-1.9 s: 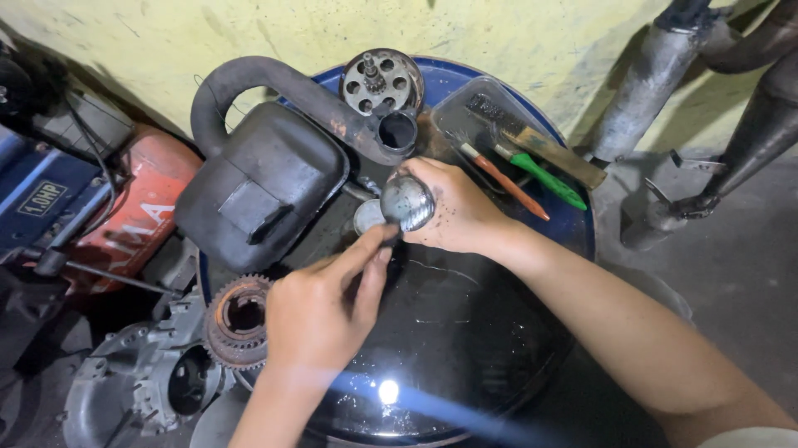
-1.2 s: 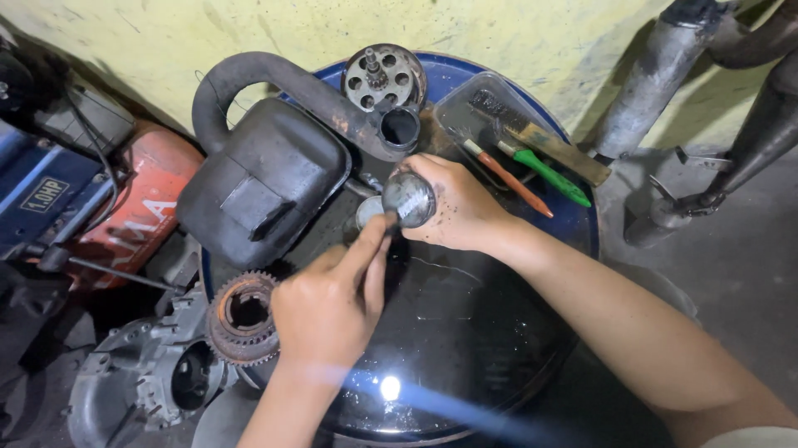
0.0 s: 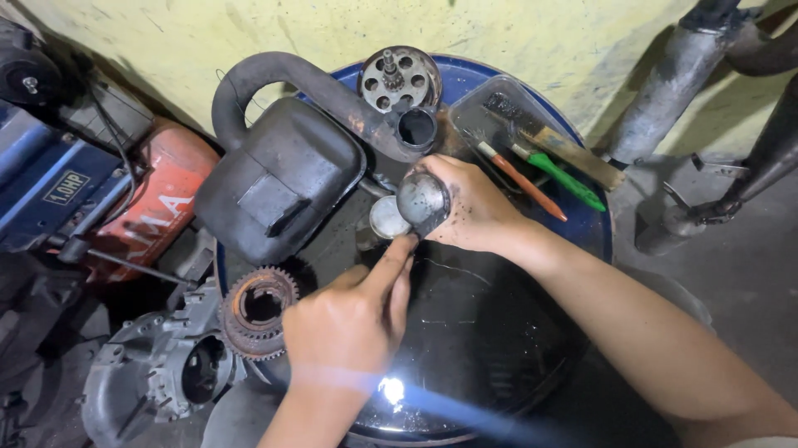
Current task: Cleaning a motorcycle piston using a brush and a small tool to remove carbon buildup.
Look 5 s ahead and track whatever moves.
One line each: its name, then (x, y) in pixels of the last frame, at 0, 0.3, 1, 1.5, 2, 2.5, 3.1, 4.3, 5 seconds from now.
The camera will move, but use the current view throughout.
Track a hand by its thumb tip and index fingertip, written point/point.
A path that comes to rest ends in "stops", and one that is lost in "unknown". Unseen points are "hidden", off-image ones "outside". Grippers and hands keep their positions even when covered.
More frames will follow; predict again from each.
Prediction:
small black wire brush: (415, 234) (414, 227) (411, 223) (407, 229) (410, 225) (388, 216) (402, 218) (389, 210) (401, 219)
left hand: (406, 268)/(410, 236) (406, 258)/(410, 224) (400, 253)/(406, 223) (391, 247)/(406, 236) (396, 236)/(405, 231) (372, 228)/(381, 221) (383, 228)/(388, 222) (372, 219)/(378, 209) (384, 230)/(394, 224)
right hand: (415, 228)/(413, 187) (412, 227)/(413, 188) (407, 230)/(411, 185) (412, 232)/(409, 172) (414, 235)/(409, 173) (414, 231)/(411, 173) (417, 230)/(409, 176) (414, 229)/(408, 175) (419, 232)/(413, 170)

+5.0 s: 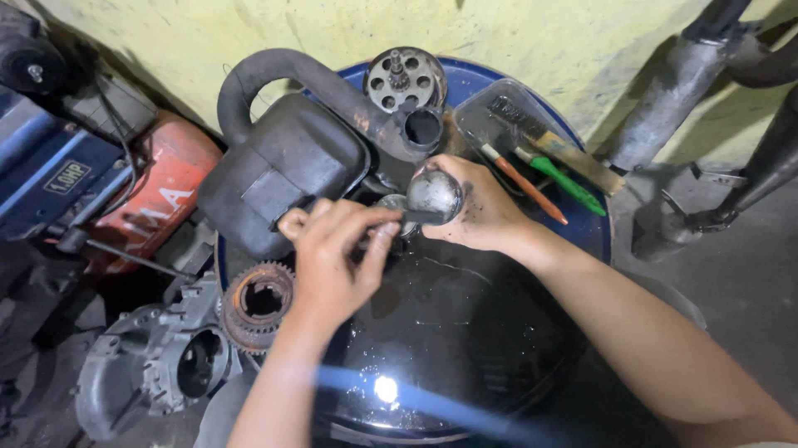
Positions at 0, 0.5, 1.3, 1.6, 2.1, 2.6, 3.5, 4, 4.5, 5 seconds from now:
small black wire brush: (408, 217) (391, 214) (394, 211) (406, 215) (390, 205) (402, 208) (402, 214) (405, 218) (417, 227) (417, 226)
left hand: (391, 227)/(401, 221) (375, 221)/(382, 218) (379, 220)/(384, 218) (389, 225)/(394, 222) (373, 215)/(380, 210) (386, 218)/(392, 213) (384, 222)/(389, 217) (387, 229)/(393, 224) (402, 233)/(408, 229) (397, 234)/(405, 230)

